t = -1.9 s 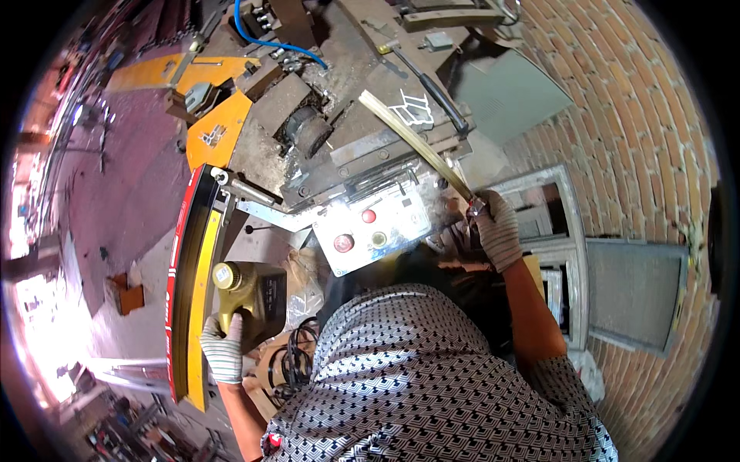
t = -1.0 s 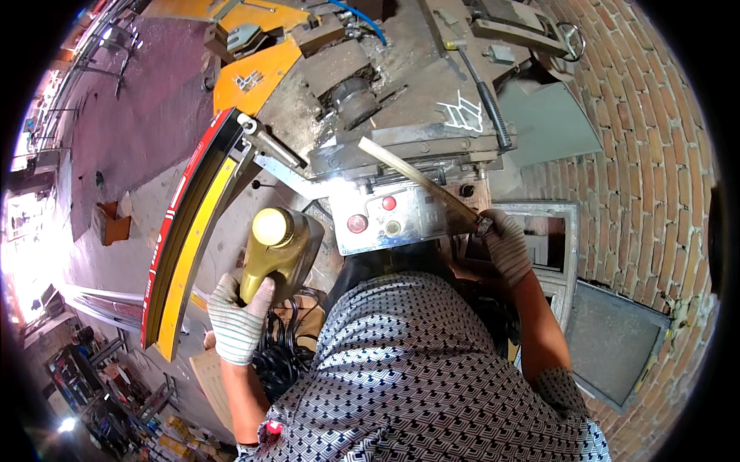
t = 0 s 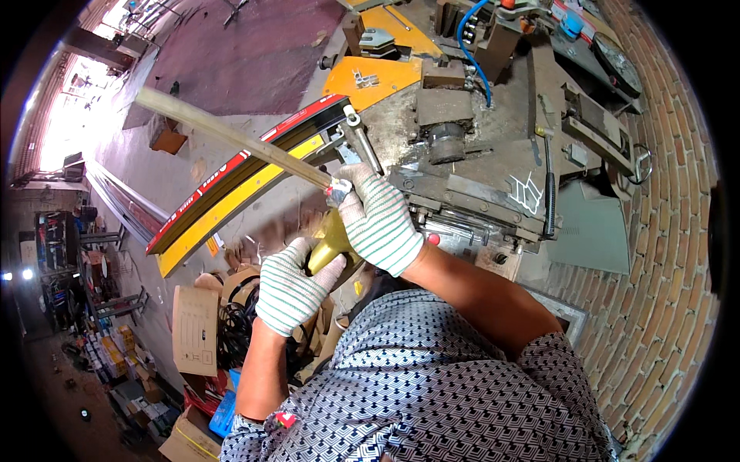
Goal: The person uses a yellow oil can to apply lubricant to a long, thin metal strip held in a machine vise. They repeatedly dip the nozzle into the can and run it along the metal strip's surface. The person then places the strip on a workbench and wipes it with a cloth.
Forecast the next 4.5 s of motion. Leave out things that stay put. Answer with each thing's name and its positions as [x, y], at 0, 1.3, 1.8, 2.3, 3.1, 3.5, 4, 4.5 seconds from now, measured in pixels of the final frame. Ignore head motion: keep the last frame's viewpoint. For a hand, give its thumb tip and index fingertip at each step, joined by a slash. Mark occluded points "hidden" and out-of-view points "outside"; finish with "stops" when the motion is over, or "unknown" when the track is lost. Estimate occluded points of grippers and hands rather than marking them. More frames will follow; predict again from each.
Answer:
yellow plastic oil jug: [332, 245] [328, 252] [323, 259] [320, 260] [331, 260] [333, 261] [331, 264] [327, 266]
long thin metal strip: [240, 139] [228, 170] [220, 207] [227, 186] [227, 199] [229, 198] [251, 208] [253, 243]
left hand: [337, 264]/[322, 252] [325, 257]/[315, 242] [321, 252]/[312, 244] [320, 249]/[309, 243] [322, 251]/[314, 245] [328, 255]/[318, 248] [326, 259]/[316, 251] [317, 258]/[309, 251]
right hand: [344, 190]/[339, 175] [319, 196]/[316, 178] [312, 202]/[303, 188] [311, 196]/[312, 186] [318, 199]/[313, 181] [319, 202]/[314, 183] [325, 217]/[324, 200] [314, 225]/[312, 216]

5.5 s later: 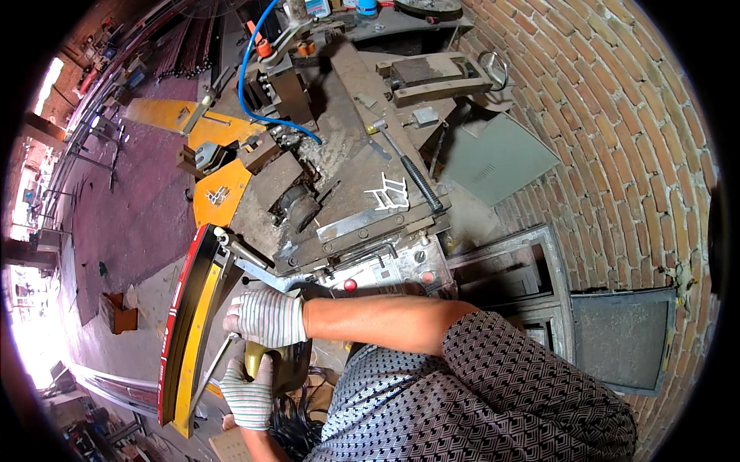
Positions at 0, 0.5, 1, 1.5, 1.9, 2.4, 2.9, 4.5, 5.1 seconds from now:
yellow plastic oil jug: [275, 359] [275, 362] [274, 368] [270, 369] [264, 362] [262, 364] [261, 366] [251, 367] [257, 374]
long thin metal strip: [212, 370] [213, 380] [195, 378] [181, 371] [243, 264] [320, 171] [274, 188] [282, 150] [312, 155]
left hand: [264, 359]/[257, 357] [268, 363]/[259, 360] [270, 367]/[262, 364] [268, 371]/[260, 369] [259, 377]/[253, 378] [253, 376]/[248, 374] [259, 382]/[253, 381] [248, 379]/[241, 378] [255, 386]/[249, 385]
right hand: [244, 334]/[237, 328] [250, 339]/[239, 331] [242, 341]/[231, 331] [233, 340]/[220, 328] [326, 267]/[323, 264] [399, 218]/[395, 212] [356, 208]/[355, 198] [358, 187]/[361, 180] [377, 184]/[378, 176]

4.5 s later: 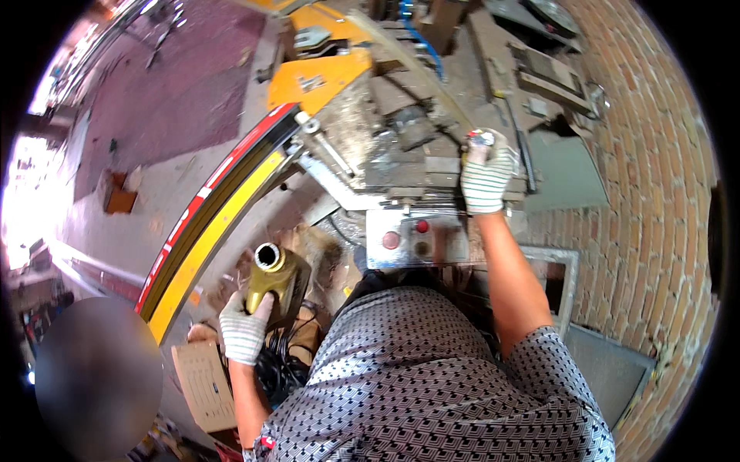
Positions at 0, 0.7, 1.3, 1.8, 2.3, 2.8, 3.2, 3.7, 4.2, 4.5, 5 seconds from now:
yellow plastic oil jug: [276, 283] [276, 293] [274, 284] [273, 267] [325, 214] [361, 182] [364, 185] [380, 175] [389, 170] [396, 167] [401, 159]
long thin metal strip: [419, 67] [436, 87] [463, 74] [401, 162] [455, 109] [471, 107] [467, 130] [467, 122] [436, 127] [425, 133] [424, 133]
left hand: [268, 296]/[258, 293] [271, 306]/[262, 304] [266, 301]/[255, 297] [266, 293]/[249, 281] [313, 239]/[284, 217] [353, 197]/[321, 174] [362, 202]/[328, 178] [373, 189]/[344, 166] [387, 180]/[361, 159] [393, 173]/[366, 160] [395, 167]/[372, 154]
right hand: [482, 138]/[483, 133] [489, 144]/[492, 137] [516, 149]/[517, 140] [506, 172]/[499, 169] [548, 137]/[537, 131] [561, 128]/[546, 123] [561, 122]/[547, 122] [544, 91]/[537, 96] [470, 97]/[463, 98] [449, 109]/[444, 113] [438, 120]/[431, 121]

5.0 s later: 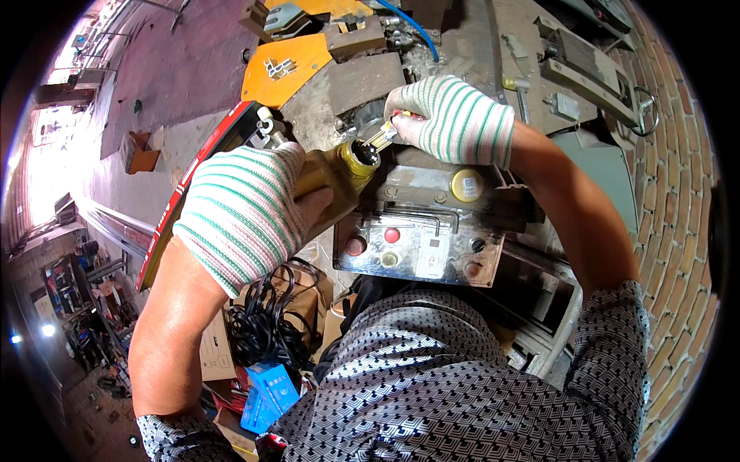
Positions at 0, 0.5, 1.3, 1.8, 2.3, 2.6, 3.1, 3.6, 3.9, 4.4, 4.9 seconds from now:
yellow plastic oil jug: [327, 185] [303, 198] [294, 199] [294, 200] [293, 200] [295, 196] stops
long thin metal strip: [379, 139] [366, 138] [408, 120] [463, 109] [480, 115] [489, 112] [486, 104] [493, 100] [501, 100] [506, 98] [518, 99]
left hand: [315, 197]/[292, 180] [295, 213]/[267, 193] [283, 222]/[259, 196] [283, 221]/[258, 194] [286, 223]/[261, 193] [285, 222]/[260, 193] [285, 221]/[262, 189] [284, 218]/[262, 186] stops
right hand: [394, 124]/[394, 121] [401, 106]/[403, 110] [493, 82]/[483, 79] [554, 88]/[548, 89] [562, 98]/[558, 99] [567, 97]/[563, 98] [575, 83]/[566, 78] [590, 71]/[579, 60] [603, 74]/[588, 54] [611, 83]/[596, 60] [619, 92]/[606, 68]

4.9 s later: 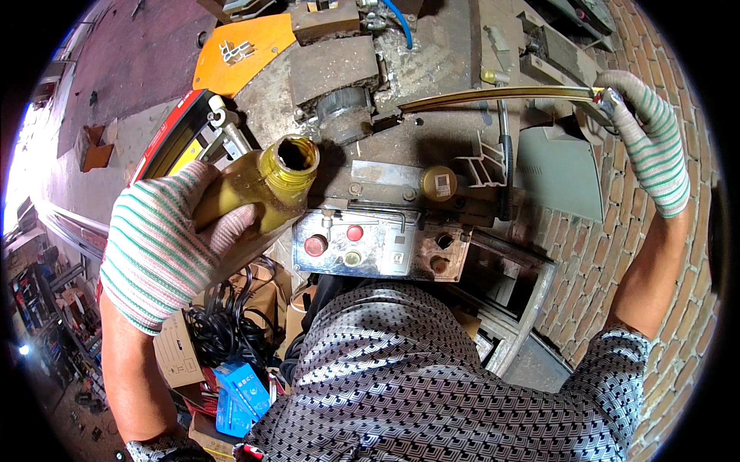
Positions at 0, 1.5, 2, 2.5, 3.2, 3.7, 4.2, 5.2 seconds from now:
yellow plastic oil jug: [254, 193] [264, 194] [271, 191] [266, 196] stops
long thin metal strip: [499, 94] [404, 112] [330, 135] [343, 130] [412, 112] [467, 104] [462, 106] [472, 99]
left hand: [243, 220]/[219, 183] [251, 221]/[225, 184] [259, 215]/[232, 178] [254, 221]/[228, 185] stops
right hand: [610, 99]/[598, 74] [514, 78]/[509, 79] [361, 100]/[366, 99] [391, 100]/[391, 105] [528, 82]/[519, 80] [554, 99]/[546, 95] [547, 97]/[542, 94] [579, 83]/[569, 69]

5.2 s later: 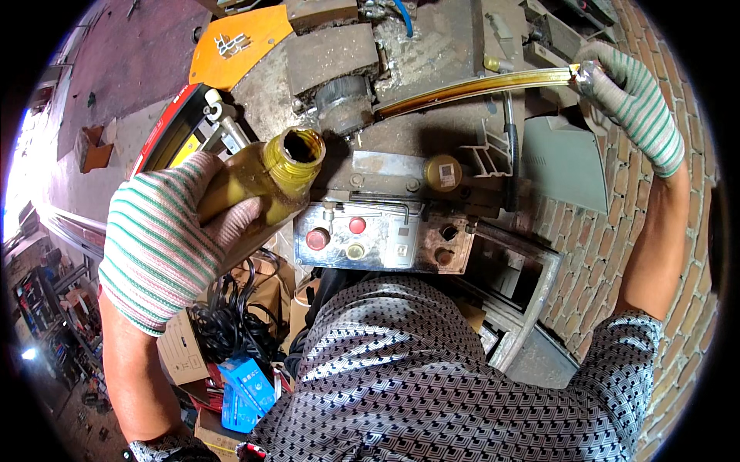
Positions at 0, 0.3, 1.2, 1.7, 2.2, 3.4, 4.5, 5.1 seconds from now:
yellow plastic oil jug: [259, 186] [258, 187] [258, 187] [256, 185] [259, 184] [257, 201] [264, 190] [261, 190]
long thin metal strip: [476, 87] [479, 85] [505, 88] [512, 87] [511, 93] [343, 123] [380, 110] [440, 91]
right hand: [586, 72]/[575, 57] [600, 74]/[590, 54] [625, 95]/[618, 69] [628, 103]/[617, 75] [620, 106]/[611, 88] [416, 76]/[417, 68] [464, 80]/[453, 74] [550, 81]/[536, 72]

